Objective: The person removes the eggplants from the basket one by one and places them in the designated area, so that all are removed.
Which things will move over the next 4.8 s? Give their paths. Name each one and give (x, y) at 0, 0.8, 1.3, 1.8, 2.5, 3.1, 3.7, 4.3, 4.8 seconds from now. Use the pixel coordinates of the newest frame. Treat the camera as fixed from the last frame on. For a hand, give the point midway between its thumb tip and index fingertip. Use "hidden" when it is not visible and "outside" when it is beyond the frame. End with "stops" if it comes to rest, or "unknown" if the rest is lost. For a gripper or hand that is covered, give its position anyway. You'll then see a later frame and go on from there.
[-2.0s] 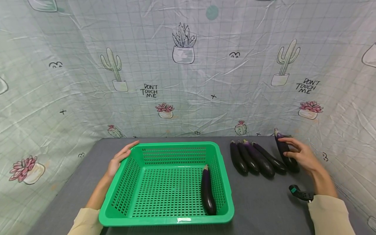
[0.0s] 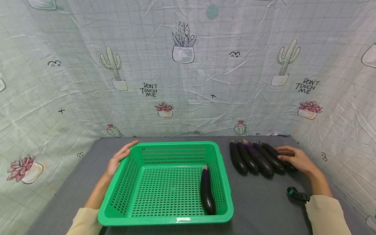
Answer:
right hand: (276, 153) (275, 155) (276, 154) (275, 154) (276, 147) (260, 137) (226, 144) (191, 166) (194, 172)

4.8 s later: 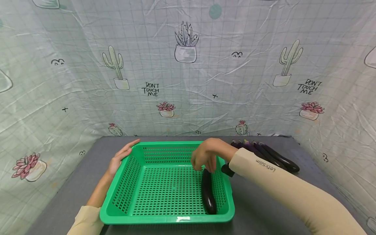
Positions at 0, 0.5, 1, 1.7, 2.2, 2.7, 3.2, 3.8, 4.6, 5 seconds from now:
dark purple eggplant: (207, 191) (204, 191) (195, 191) (186, 186) (187, 186) (187, 186) (185, 180) (186, 171) (201, 160) (221, 156)
right hand: (195, 171) (191, 178) (179, 181) (169, 182) (171, 186) (173, 186) (172, 179) (174, 167) (192, 154) (213, 149)

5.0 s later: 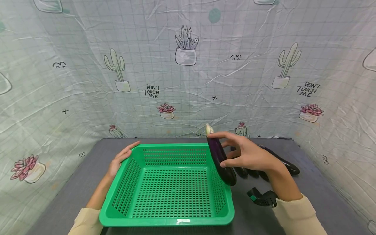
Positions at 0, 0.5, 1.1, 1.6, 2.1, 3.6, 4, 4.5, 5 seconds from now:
dark purple eggplant: (220, 157) (236, 155) (258, 150) (268, 148) (280, 145) (294, 149) (289, 152) (288, 153) (285, 155)
right hand: (213, 151) (232, 148) (255, 143) (266, 142) (277, 139) (292, 146) (291, 152) (290, 154) (288, 155)

